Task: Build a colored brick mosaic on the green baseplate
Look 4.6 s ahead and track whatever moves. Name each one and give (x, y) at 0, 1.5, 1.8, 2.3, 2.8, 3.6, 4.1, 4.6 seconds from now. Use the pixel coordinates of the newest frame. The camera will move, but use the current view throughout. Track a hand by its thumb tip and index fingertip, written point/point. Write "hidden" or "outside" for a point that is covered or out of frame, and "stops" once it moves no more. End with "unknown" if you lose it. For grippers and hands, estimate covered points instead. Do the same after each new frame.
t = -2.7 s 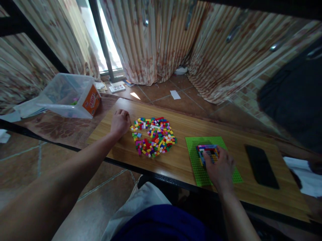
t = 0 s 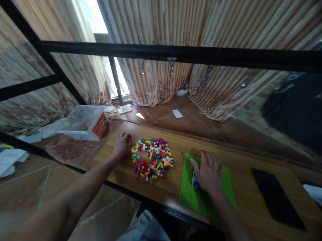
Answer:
long red brick: hidden (159, 146) (164, 146) (165, 183) (161, 178) hidden hidden hidden
right hand: (193, 160)/(202, 153) (160, 146)/(160, 146) (162, 150)/(163, 143) (166, 182)/(169, 173) (163, 178)/(165, 175) (157, 167)/(157, 164) (152, 160)/(153, 159) (152, 159)/(154, 152)

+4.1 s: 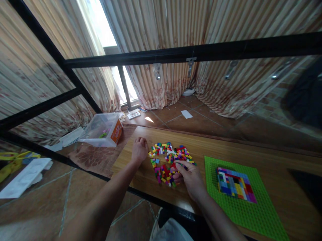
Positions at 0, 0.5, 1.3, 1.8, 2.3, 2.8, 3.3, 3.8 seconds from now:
right hand: (175, 163)/(174, 162) (174, 163)/(173, 155) (176, 164)/(174, 164) (176, 163)/(173, 165) (177, 162)/(174, 164) (175, 164)/(174, 158) (173, 163)/(175, 165) (173, 163)/(174, 157)

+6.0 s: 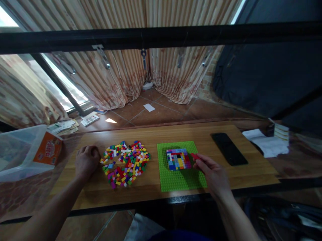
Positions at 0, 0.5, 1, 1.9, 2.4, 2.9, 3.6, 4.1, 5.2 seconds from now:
long red brick: (194, 157) (185, 148) (185, 143) (177, 150) (176, 150) (183, 152) (180, 148) (179, 150) (171, 148)
right hand: (197, 160)/(196, 154) (187, 150)/(185, 149) (189, 145)/(186, 145) (181, 148)/(179, 151) (182, 148)/(179, 151) (188, 154)/(187, 155) (186, 149)/(184, 151) (184, 153)/(181, 147) (179, 147)/(174, 149)

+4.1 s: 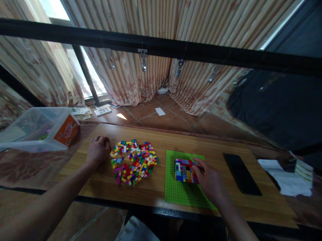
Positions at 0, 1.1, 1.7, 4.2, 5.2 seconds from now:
long red brick: (194, 163) (185, 158) (179, 160) stops
right hand: (194, 166)/(192, 159) (189, 159)/(184, 159) (183, 159)/(178, 161) outside/(144, 239) (129, 172)/(128, 173)

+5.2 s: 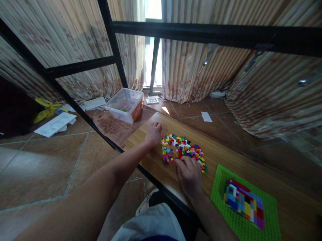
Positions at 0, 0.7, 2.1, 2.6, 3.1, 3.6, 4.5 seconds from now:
right hand: (178, 164)/(175, 163) (168, 150)/(167, 150) (250, 193)/(244, 186) (258, 194)/(255, 185) (246, 185)/(241, 182) (245, 186)/(241, 184) (191, 165)/(188, 163)

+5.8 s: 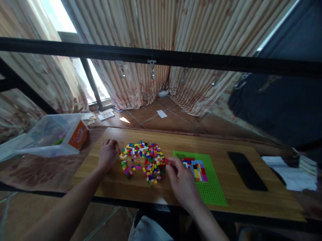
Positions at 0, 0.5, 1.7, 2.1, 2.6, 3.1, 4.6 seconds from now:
long red brick: (167, 161) (214, 170) (204, 164) (197, 165) (196, 168) (199, 161) hidden
right hand: (168, 166)/(165, 162) (216, 170)/(212, 165) (207, 165)/(204, 158) (198, 163)/(196, 161) (197, 165)/(196, 163) (200, 156)/(196, 156) (197, 166)/(192, 159)

